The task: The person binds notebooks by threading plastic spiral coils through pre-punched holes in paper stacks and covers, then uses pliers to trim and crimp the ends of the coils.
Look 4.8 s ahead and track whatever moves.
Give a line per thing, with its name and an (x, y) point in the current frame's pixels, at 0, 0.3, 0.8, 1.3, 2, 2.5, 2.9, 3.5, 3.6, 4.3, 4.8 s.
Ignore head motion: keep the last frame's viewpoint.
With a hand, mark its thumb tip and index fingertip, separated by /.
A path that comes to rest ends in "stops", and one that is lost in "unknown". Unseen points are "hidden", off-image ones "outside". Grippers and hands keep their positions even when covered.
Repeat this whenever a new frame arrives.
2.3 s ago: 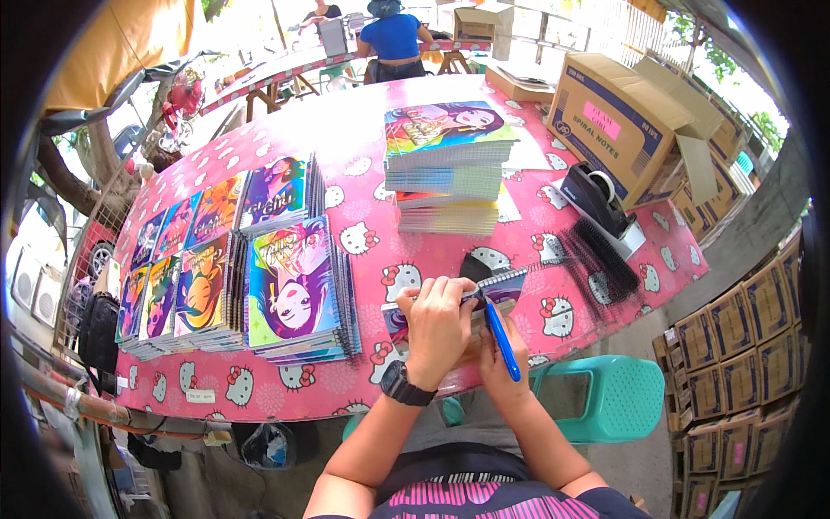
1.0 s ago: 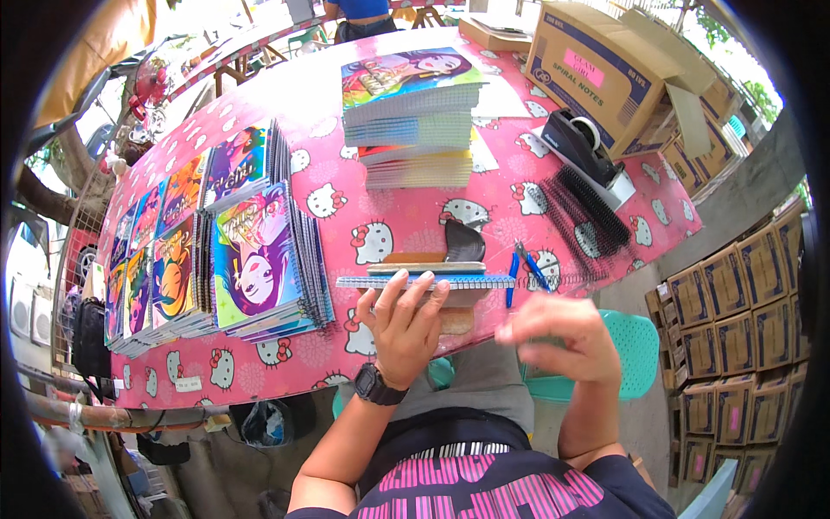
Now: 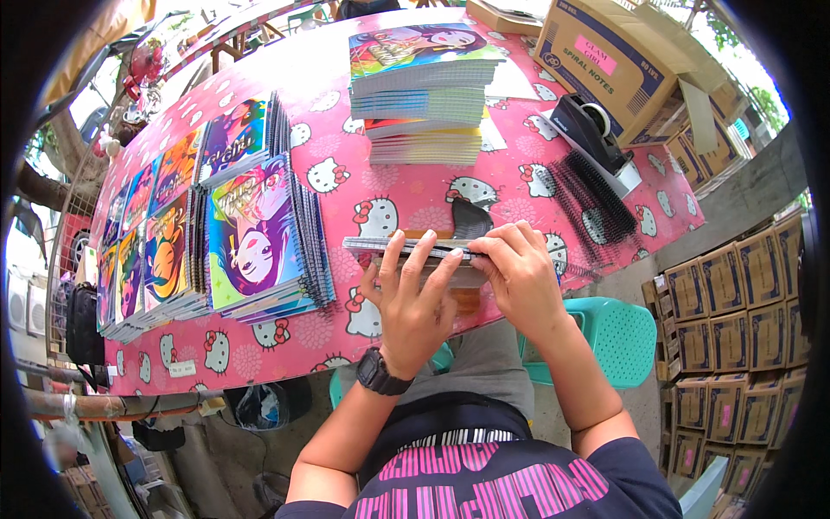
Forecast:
Glam Girl notebook: (428, 249) (429, 249) (430, 256) (431, 261) (433, 250) (445, 270) (448, 262) (449, 272) (449, 269) stops
black rubber pad: (471, 218) (471, 218) (471, 218) (471, 218) (471, 218) (471, 218) (478, 228) (431, 247) (436, 251) (451, 249) (443, 249)
slotted wooden stand: (447, 275) (447, 275) (447, 275) (447, 275) (446, 291) (449, 299) (446, 297) (446, 297) (446, 297) (414, 298) (407, 310)
black spiral coil: (516, 258) (517, 258) (520, 255) (521, 261) (519, 257) (533, 296) (536, 288) (530, 299) (519, 292) (512, 287) (494, 285)
left hand: (438, 288)/(457, 254) (440, 274)/(455, 252) (442, 278)/(456, 261) (456, 285)/(453, 261) (462, 248)/(463, 234) (463, 282)/(461, 257) (470, 269)/(468, 260) (446, 281)/(431, 256) (448, 278)/(428, 231) (437, 263)/(347, 212) (425, 259)/(364, 221)
right hand: (478, 264)/(476, 246) (481, 264)/(477, 244) (486, 260)/(482, 246) (486, 269)/(480, 257) (480, 250)/(466, 216) (502, 278)/(478, 227) (479, 265)/(480, 211) (486, 260)/(479, 256) (490, 260)/(475, 251) (502, 256)/(490, 243) (495, 251)/(474, 240)

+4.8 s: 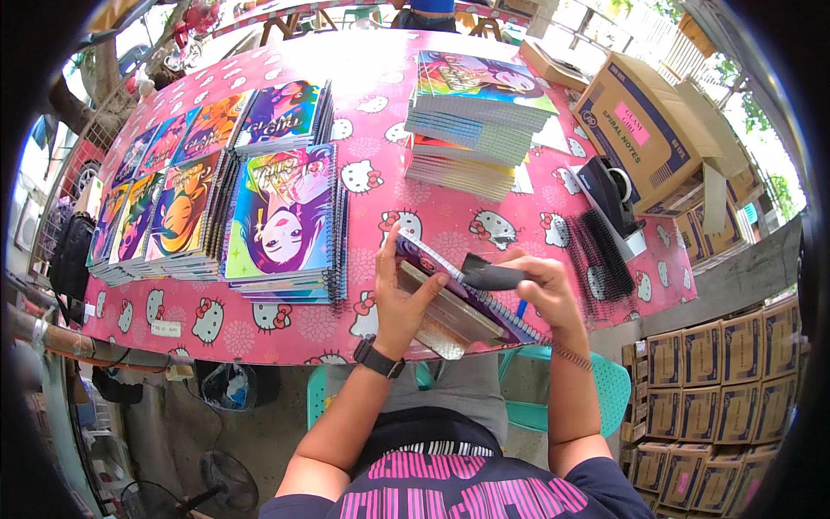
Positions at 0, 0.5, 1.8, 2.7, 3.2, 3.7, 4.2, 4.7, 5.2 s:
Glam Girl notebook: (464, 288) (468, 290) (482, 300) (252, 174) (284, 215) (279, 208) stops
Glam Girl notebook: (482, 79) (482, 79) (482, 79) (482, 79) (482, 79) (497, 84) (469, 231) (473, 277) (447, 291)
black rubber pad: (492, 274) (474, 253) (469, 252) (469, 252) (463, 246) stops
black spiral coil: (510, 317) (489, 293) (493, 287) (192, 182) (233, 211) (241, 197) hidden hidden hidden
left hand: (446, 279)/(397, 230) (446, 275)/(399, 224) (475, 294)/(481, 269) (218, 236)/(196, 226) (254, 252)/(210, 237) (345, 266)/(325, 224) (364, 211)/(359, 184) (394, 249)/(390, 225) (401, 253)/(395, 233)
right hand: (518, 287)/(497, 273) (488, 266)/(485, 256) (477, 294)/(491, 252) (504, 271)/(513, 233) (477, 264)/(477, 242) (553, 111)/(558, 116) (534, 298)/(540, 275) (500, 323)/(507, 306) (510, 295)/(495, 292)

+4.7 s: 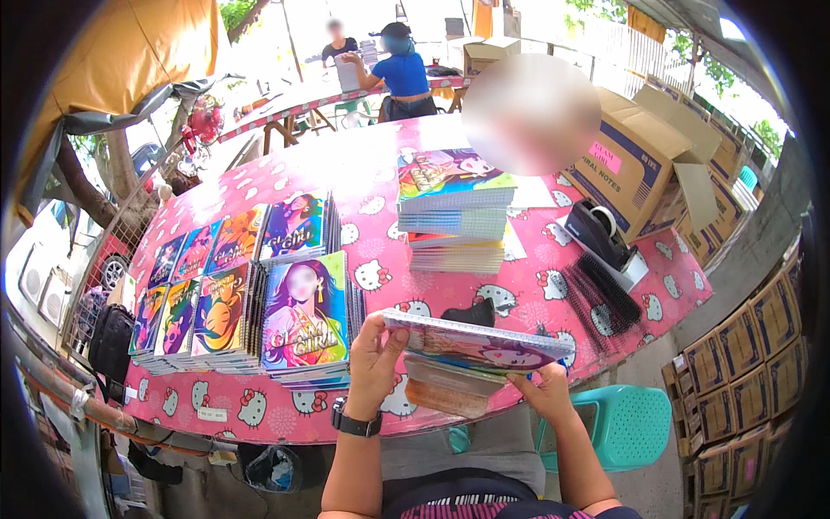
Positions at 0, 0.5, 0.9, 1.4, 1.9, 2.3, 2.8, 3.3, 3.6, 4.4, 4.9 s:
Glam Girl notebook: (473, 345) (452, 361) (453, 362) (457, 359) (457, 357) (454, 358) (453, 361) (451, 360) (451, 361) (455, 347) (459, 358)
black spiral coil: hidden hidden hidden (580, 304) (580, 303) (549, 363) (545, 361) (544, 365) (539, 370) (547, 359) (537, 367)
left hand: (402, 334)/(396, 315) (409, 337)/(402, 321) (407, 337)/(403, 339) (412, 337)/(407, 328) (409, 337)/(404, 328) (411, 329)/(406, 323) (414, 328)/(410, 324) (414, 327)/(409, 323) (415, 331)/(410, 327) (415, 339)/(391, 314) (404, 348)/(383, 323)
right hand: (510, 380)/(513, 364) (508, 354)/(496, 354) (522, 353)/(512, 359) (573, 313)/(579, 303) (571, 317)/(574, 296) (515, 374)/(521, 367) (519, 367)/(525, 367) (516, 368)/(522, 366) (526, 365)/(525, 370) (525, 361)/(527, 359) (509, 382)/(519, 359)

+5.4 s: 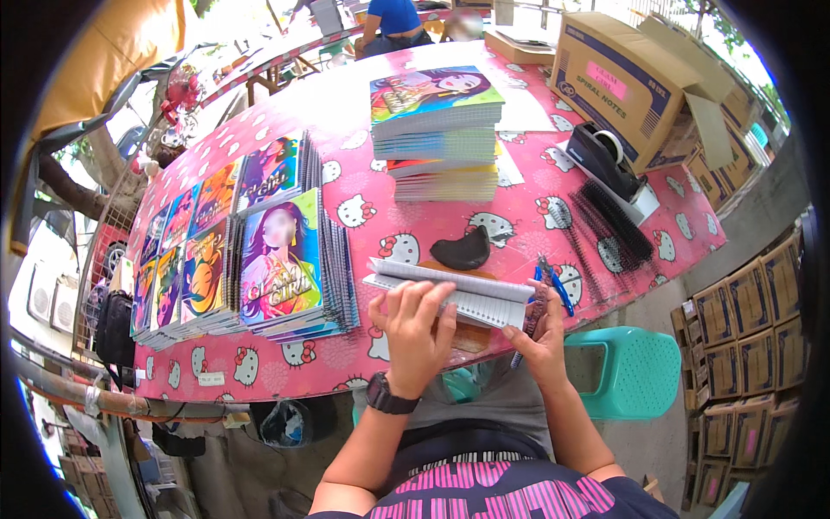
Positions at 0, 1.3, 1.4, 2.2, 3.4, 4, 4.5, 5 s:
black spiral coil: (530, 324) (533, 319) (533, 319) (553, 292) (558, 291) (566, 291) (566, 292) (566, 308)
left hand: (452, 307)/(450, 290) (462, 309)/(464, 303) (458, 308)/(460, 302) (407, 272)/(406, 264) (510, 305)/(494, 273) (527, 288)/(520, 252) (516, 301)/(515, 270) (510, 313)/(515, 294)
right hand: (507, 329)/(530, 283) (515, 319)/(521, 291) (514, 319)/(521, 291) (521, 294)/(530, 275) (552, 294)/(544, 273) (543, 296)/(537, 278) (539, 295)/(531, 284) (535, 318)/(524, 286)

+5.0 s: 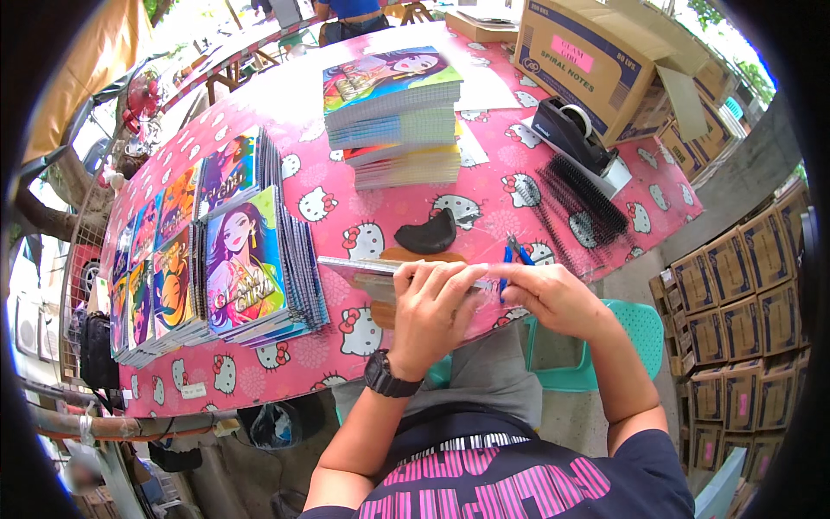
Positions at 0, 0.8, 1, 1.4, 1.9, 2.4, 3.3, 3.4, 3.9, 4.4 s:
black rubber pad: (427, 232) (441, 233) (440, 236) (466, 237) (488, 250) (480, 252) (447, 253) (459, 241) (449, 255) (418, 259)
slotted wooden stand: (401, 293) (401, 293) (401, 293) (401, 293) (401, 293) (411, 306) (422, 308) (411, 306) stops
black spiral coil: (537, 288) (529, 305) (528, 306) (531, 301) (546, 301) (536, 295) (515, 296) (508, 284) (492, 287) (470, 283)
left hand: (478, 297)/(481, 278) (499, 287)/(492, 278) (496, 284)/(487, 274) (491, 280)/(481, 278) (484, 292)/(476, 262) (455, 289)/(443, 243) (424, 283)/(409, 232) (411, 274)/(373, 221) (375, 267)/(349, 237) (368, 264)/(347, 236)
right hand: (505, 301)/(490, 268) (461, 225)/(449, 205) (447, 250)/(449, 216) (471, 252)/(465, 231) (526, 250)/(490, 250) (511, 266)/(490, 259) (480, 263)/(462, 257) (482, 261)/(460, 255) (466, 267)/(448, 255) (451, 262)/(430, 256)

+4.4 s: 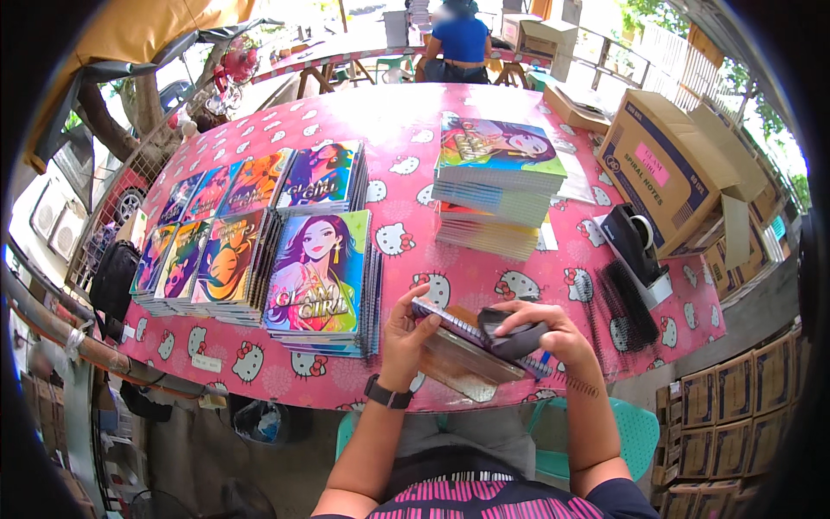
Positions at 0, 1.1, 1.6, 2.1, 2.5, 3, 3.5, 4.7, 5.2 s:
Glam Girl notebook: (477, 339) (488, 350) (499, 353) (511, 359) (503, 358) (316, 266) (327, 274) stops
Glam Girl notebook: (499, 144) (499, 144) (499, 144) (499, 144) (499, 144) (499, 144) (499, 144) (500, 335) (462, 343)
black rubber pad: (510, 335) (484, 303) (512, 321) stops
black spiral coil: (528, 361) (491, 346) (503, 346) (515, 344) (503, 341) (329, 258) (372, 281) stops
left hand: (439, 316)/(426, 284) (430, 308)/(431, 286) (453, 315)/(455, 294) (503, 349)/(503, 334) (508, 343)/(502, 321) (249, 155)/(272, 146) (379, 218)/(367, 188) (436, 300)/(434, 267) (424, 297)/(414, 274)
right hand: (521, 340)/(498, 327) (490, 321)/(474, 308) (521, 336)/(525, 301) (499, 354)/(511, 328) (512, 344)/(514, 333) (596, 306)/(600, 284) (570, 209)/(566, 211) (516, 390)/(523, 368) (571, 342)/(572, 322)

